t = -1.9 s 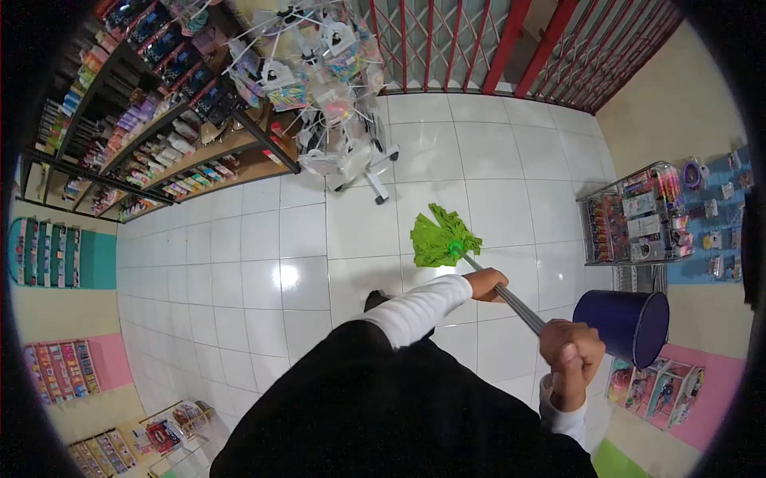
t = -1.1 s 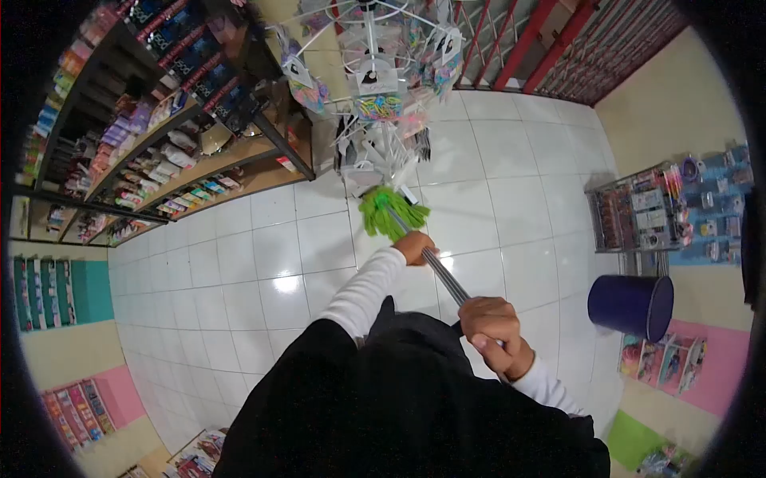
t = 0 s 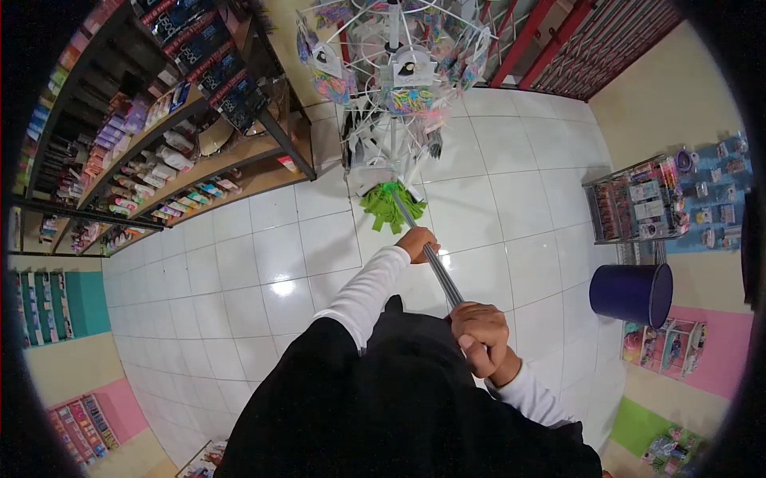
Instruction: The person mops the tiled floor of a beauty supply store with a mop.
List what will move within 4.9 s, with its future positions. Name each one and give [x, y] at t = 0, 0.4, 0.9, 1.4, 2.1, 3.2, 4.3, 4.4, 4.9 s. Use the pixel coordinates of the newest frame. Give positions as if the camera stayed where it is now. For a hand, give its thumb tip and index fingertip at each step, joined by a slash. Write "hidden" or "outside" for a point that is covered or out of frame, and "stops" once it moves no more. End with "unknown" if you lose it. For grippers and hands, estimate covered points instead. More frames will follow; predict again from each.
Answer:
green mop with gray handle: [415, 229] [428, 292] [379, 291] [310, 226] [278, 244] [209, 283] [312, 288] [282, 288] [161, 280]
left hand: [438, 248]/[427, 250] [457, 294]/[448, 295] [412, 291]/[401, 295] [345, 245]/[337, 247] [329, 267]/[316, 267] [266, 279]/[261, 287] [384, 295]/[370, 295] [361, 293]/[349, 294] [215, 288]/[212, 288]
right hand: [462, 342]/[470, 345] [565, 358]/[553, 372] [459, 409]/[467, 401] [316, 338]/[329, 341] [225, 354]/[254, 364] [174, 294]/[204, 310] [251, 400]/[280, 396] [206, 385]/[258, 391] [116, 309]/[136, 316]

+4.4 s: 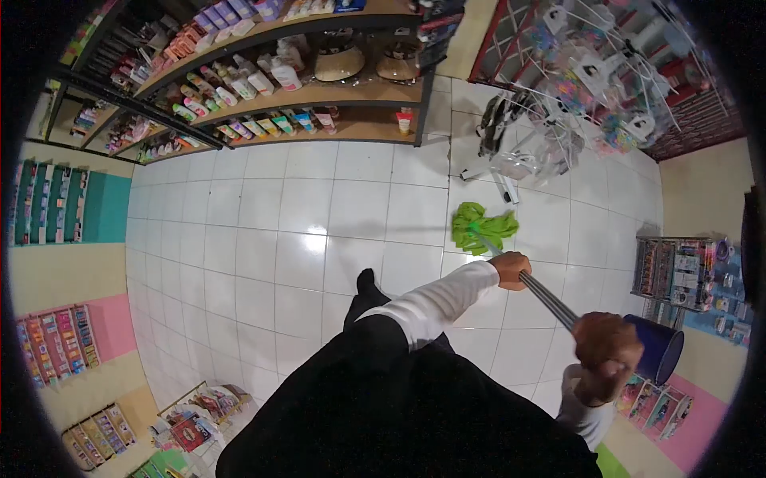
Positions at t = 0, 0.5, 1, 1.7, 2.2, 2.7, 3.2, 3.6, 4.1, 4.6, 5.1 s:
green mop with gray handle: [505, 261] [282, 202] [253, 202] [372, 198] [233, 185] [234, 163] [325, 145] [274, 156] [300, 222] [513, 367] [561, 354]
left hand: [526, 281]/[512, 278] [337, 231]/[331, 230] [290, 220]/[285, 222] [431, 228]/[416, 228] [300, 211]/[301, 210] [285, 192]/[281, 191] [384, 187]/[374, 188] [317, 196]/[311, 191] [319, 238]/[313, 233] [494, 362]/[488, 357] [545, 359]/[538, 353]
right hand: [609, 366]/[591, 367] [280, 235]/[310, 255] [262, 253]/[271, 253] [301, 287]/[310, 282] [160, 161]/[193, 188] [194, 192]/[204, 190] [227, 188]/[237, 185] [197, 178]/[222, 188] [305, 284]/[316, 292] outside [559, 455]/[559, 453]

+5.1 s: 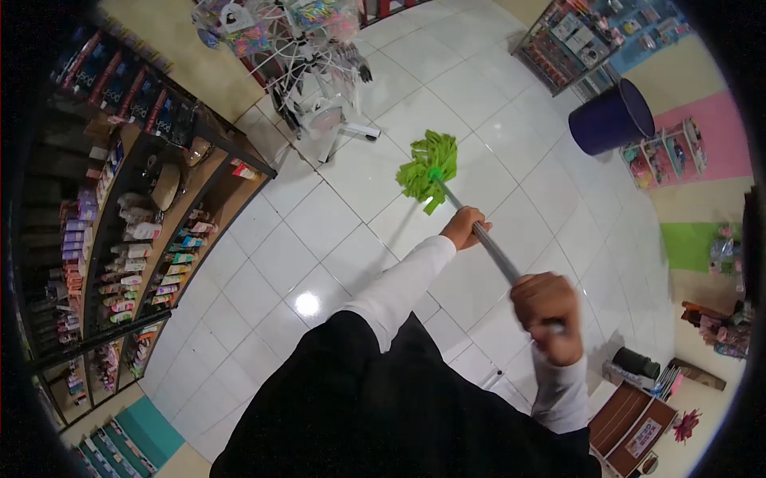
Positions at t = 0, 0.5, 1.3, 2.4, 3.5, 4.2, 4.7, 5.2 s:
green mop with gray handle: [466, 215] [330, 250] [482, 190] [277, 410] [502, 279] [396, 397] [333, 425] [464, 389]
left hand: [488, 227]/[475, 229] [362, 255]/[357, 259] [501, 198]/[488, 203] [314, 376]/[311, 377] [513, 251]/[501, 256] [427, 353]/[421, 355] [346, 393]/[341, 399] [482, 339]/[472, 347]
right hand: [533, 336]/[544, 328] [441, 245]/[452, 248] [565, 280]/[571, 271] [312, 476]/[320, 462] [548, 389]/[555, 380] [518, 469]/[524, 446] [393, 467]/[396, 462] [574, 455]/[578, 442]

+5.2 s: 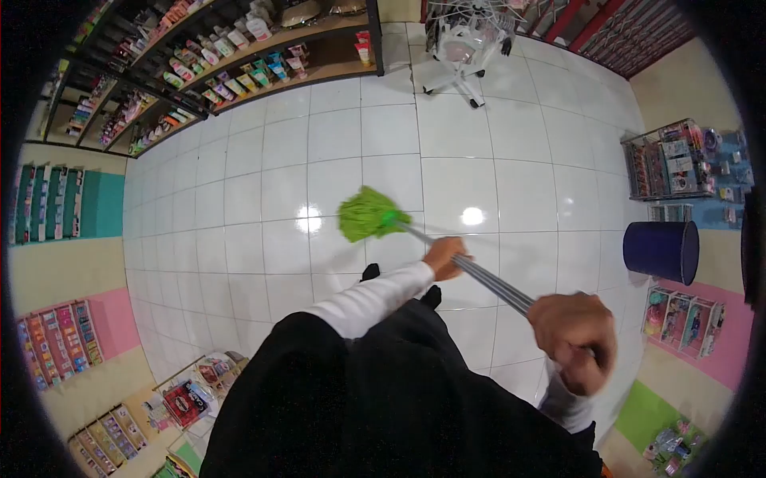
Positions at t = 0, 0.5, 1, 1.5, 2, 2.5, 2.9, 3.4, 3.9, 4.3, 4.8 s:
green mop with gray handle: [438, 247] [524, 253] [342, 295] [261, 320] [279, 299] [463, 322] [451, 316] [256, 302] [296, 306] [465, 313] [470, 306]
left hand: [468, 260]/[454, 260] [542, 268]/[525, 266] [402, 286]/[391, 288] [318, 307]/[311, 309] [315, 286]/[308, 290] [501, 314]/[483, 312] [487, 312]/[471, 307] [299, 297]/[296, 296] [350, 295]/[341, 297] [499, 312]/[484, 309] [499, 310]/[479, 304]
right hand: [558, 365]/[567, 350] [543, 362]/[555, 353] [424, 432]/[449, 404] [257, 438]/[274, 430] [311, 384]/[322, 381] [472, 453]/[486, 448] [447, 461]/[473, 448] [273, 382]/[288, 375] [330, 404]/[350, 401] [470, 444]/[487, 439] [465, 450]/[489, 441]

